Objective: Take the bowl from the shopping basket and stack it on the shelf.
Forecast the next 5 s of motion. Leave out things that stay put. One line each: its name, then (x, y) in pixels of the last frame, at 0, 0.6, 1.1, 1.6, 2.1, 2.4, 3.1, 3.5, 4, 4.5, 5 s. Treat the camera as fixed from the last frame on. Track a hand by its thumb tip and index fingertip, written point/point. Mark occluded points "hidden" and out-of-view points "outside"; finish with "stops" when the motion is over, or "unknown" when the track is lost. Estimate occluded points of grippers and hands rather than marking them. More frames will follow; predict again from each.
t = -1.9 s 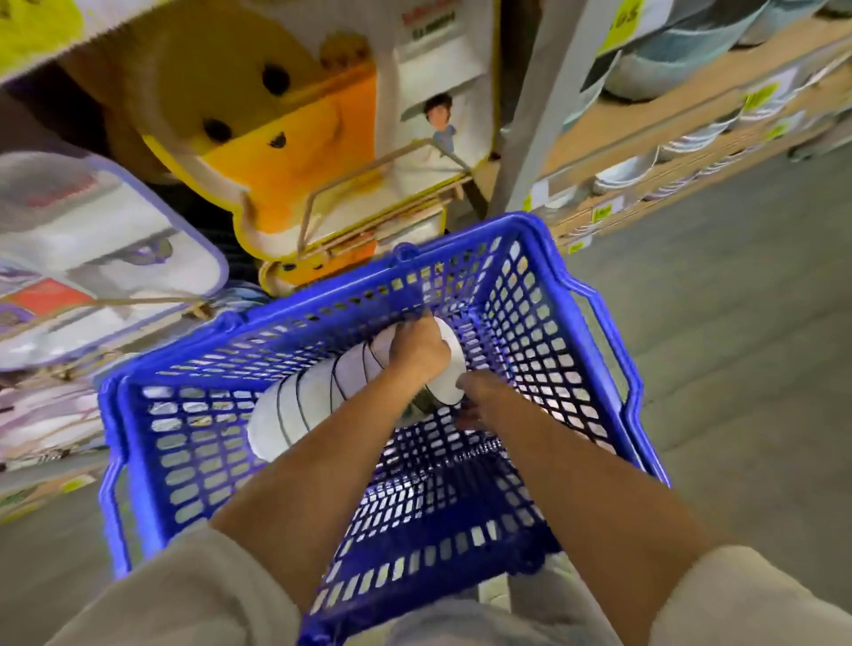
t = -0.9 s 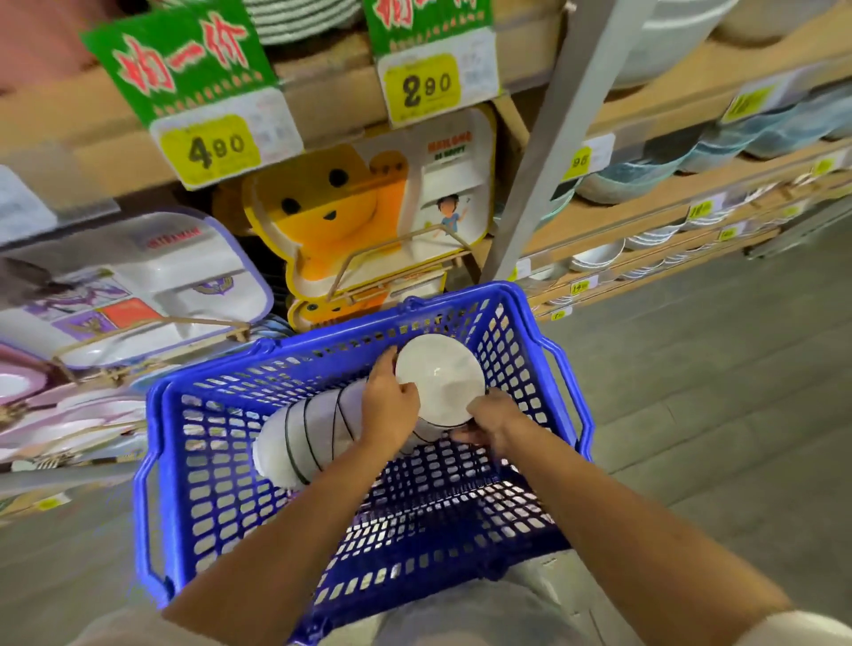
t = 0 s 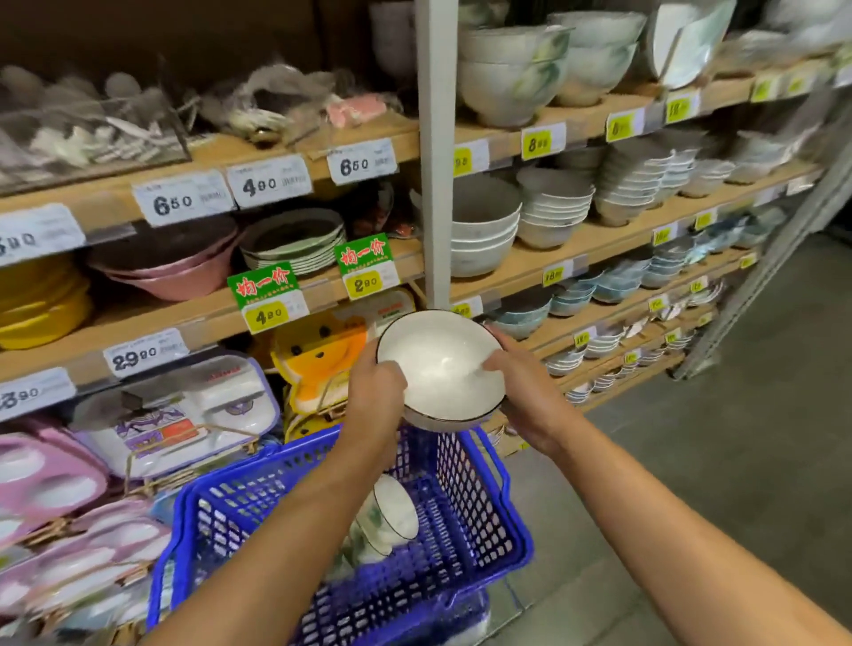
white bowl with green floral pattern: (441, 370) (820, 274) (845, 149) (752, 37) outside outside outside outside outside outside outside
left hand: (397, 378)/(407, 336) (728, 283)/(745, 241) (763, 160)/(782, 125) (689, 51)/(693, 36) outside outside outside outside outside outside/(562, 2) outside
right hand: (481, 368)/(463, 331) (842, 275)/(826, 228) outside/(832, 119) (753, 58)/(728, 29) outside outside outside outside outside outside outside

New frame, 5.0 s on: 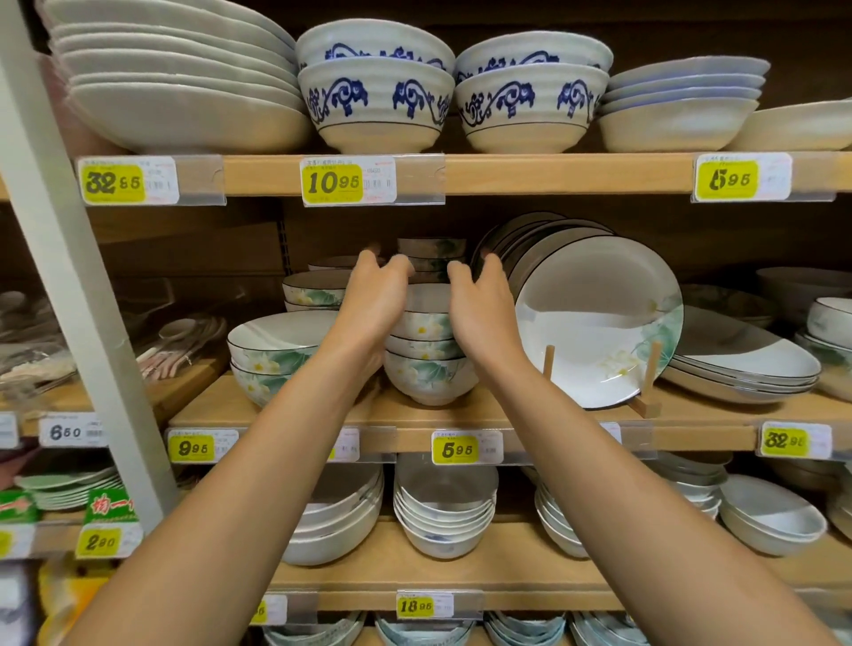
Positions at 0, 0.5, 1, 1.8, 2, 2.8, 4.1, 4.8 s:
white bowl with green floral pattern: hidden outside outside outside outside outside (15, 632) outside
left hand: (404, 262)/(382, 247) (156, 465)/(200, 430) outside outside outside outside outside outside/(111, 624)
right hand: (456, 263)/(482, 246) (439, 366)/(409, 359) outside outside outside outside outside outside

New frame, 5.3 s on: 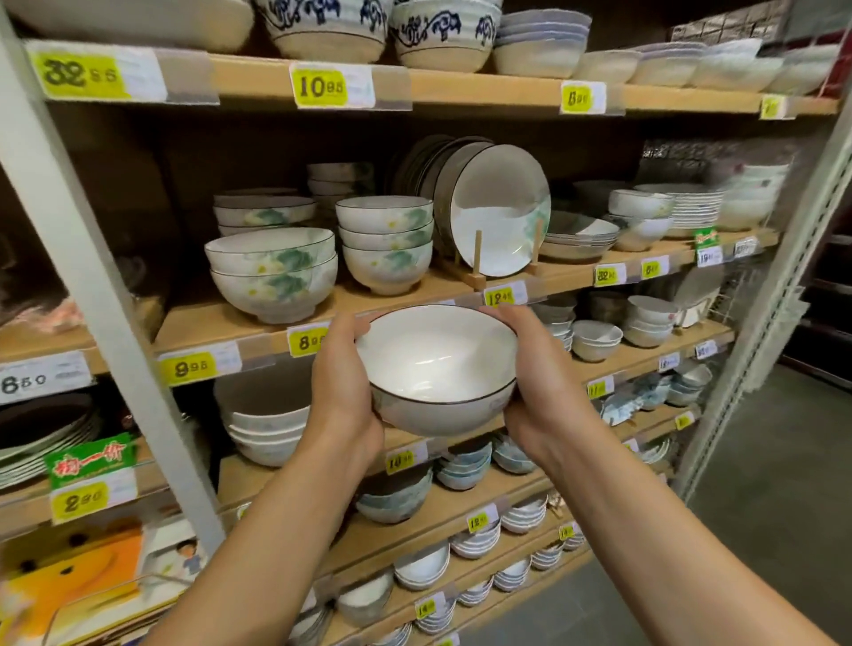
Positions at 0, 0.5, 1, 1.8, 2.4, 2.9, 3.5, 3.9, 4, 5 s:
white bowl with green floral pattern: (437, 369) (432, 262) (442, 241) (427, 155) (387, 180) (383, 190) (381, 194) (389, 191) (398, 187) hidden
left hand: (370, 325)/(399, 316) (379, 240)/(402, 223) (400, 204)/(409, 199) (418, 171)/(376, 128) (381, 181)/(327, 157) (389, 190)/(336, 165) (391, 198)/(331, 166) (384, 194)/(320, 153) (384, 188)/(334, 151) outside
right hand: (488, 308)/(454, 318) (469, 242)/(495, 208) (474, 204)/(451, 187) (463, 151)/(437, 144) (405, 153)/(411, 143) (393, 162)/(399, 175) (393, 177)/(407, 179) (412, 164)/(423, 140) (425, 166)/(428, 139) (223, 590)/(199, 614)

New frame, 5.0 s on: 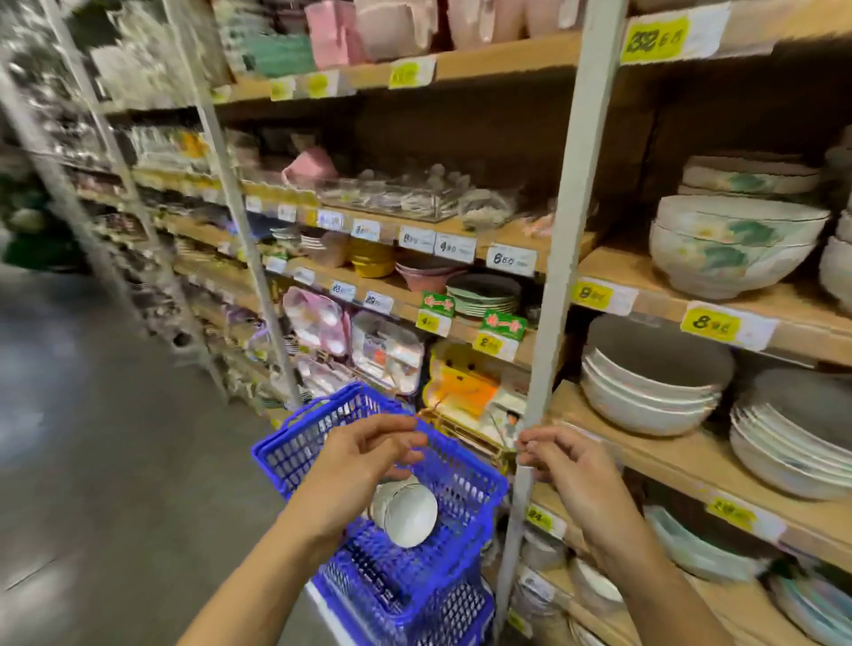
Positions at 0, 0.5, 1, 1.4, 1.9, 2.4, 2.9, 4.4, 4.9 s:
white bowl with green floral pattern: (410, 514) (410, 514) (405, 497) (412, 519) (414, 535) (421, 512) (428, 441) (827, 450) outside
left hand: (405, 442)/(418, 429) (357, 464)/(361, 462) (392, 470)/(393, 468) (410, 495)/(417, 474) (402, 495)/(418, 479) (401, 475)/(422, 462) (393, 418)/(421, 397) (712, 364)/(776, 355) outside
right hand: (530, 446)/(514, 445) (427, 497)/(425, 502) (420, 513)/(420, 508) (418, 528)/(418, 539) (418, 538)/(427, 548) (440, 515)/(445, 522) (441, 436)/(458, 416) outside outside

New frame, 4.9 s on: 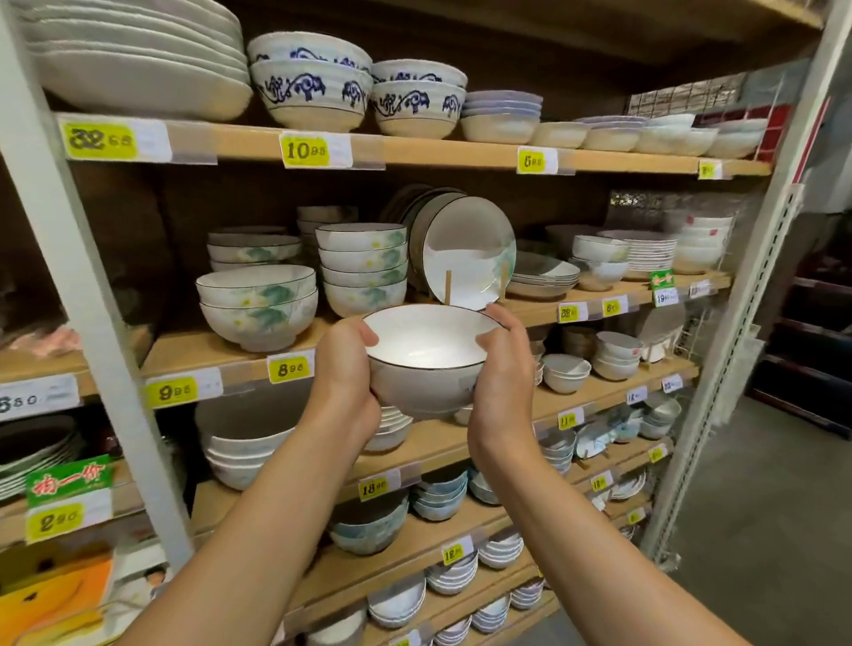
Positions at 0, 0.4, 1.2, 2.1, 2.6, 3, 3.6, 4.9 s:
white bowl with green floral pattern: (430, 357) (429, 323) (415, 327) (374, 219) (360, 210) (347, 212) (346, 225) (343, 226)
left hand: (378, 343)/(392, 320) (383, 302)/(395, 284) (392, 278)/(404, 262) (401, 199)/(376, 179) (381, 196)/(354, 175) (361, 201)/(340, 182) (357, 228)/(346, 211) (369, 290)/(354, 277)
right hand: (484, 336)/(482, 299) (469, 294)/(456, 270) (434, 272)/(400, 272) (438, 187)/(414, 189) (410, 180)/(398, 181) (391, 183)/(387, 184) (373, 209)/(369, 209) (388, 283)/(392, 274)

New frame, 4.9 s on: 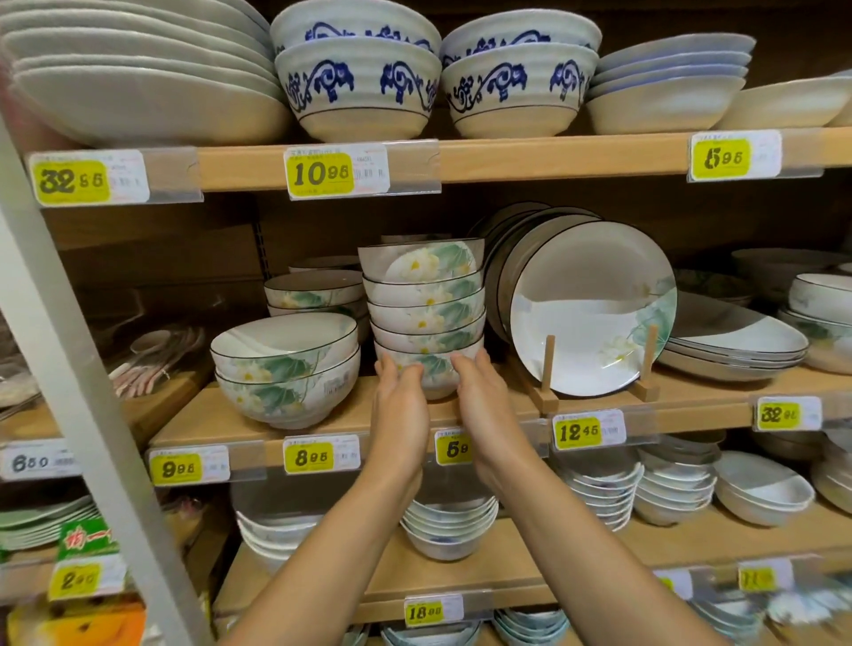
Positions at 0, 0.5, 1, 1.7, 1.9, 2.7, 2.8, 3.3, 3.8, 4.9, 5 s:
white bowl with green floral pattern: (426, 317) (423, 297) (421, 288) (417, 284) (417, 284) (417, 284) hidden hidden hidden hidden hidden
white bowl with green floral pattern: (423, 292) (421, 275) (419, 269) (414, 265) (414, 265) (414, 265) hidden hidden hidden hidden hidden
white bowl with green floral pattern: (422, 261) (419, 250) (418, 247) (410, 244) (410, 244) (410, 244) hidden hidden hidden hidden hidden
stack of two white floral bowls: (430, 365) (426, 336) (425, 326) (424, 323) (424, 323) (424, 323) hidden hidden hidden hidden hidden
left hand: (420, 364)/(410, 337) (412, 342)/(424, 342) (414, 333)/(424, 334) (396, 325)/(407, 313) (386, 336)/(404, 328) outside outside outside outside outside outside
right hand: (453, 352)/(468, 333) (445, 330)/(448, 331) (447, 336)/(442, 338) (458, 321)/(450, 320) (475, 319)/(459, 305) outside outside outside outside outside outside

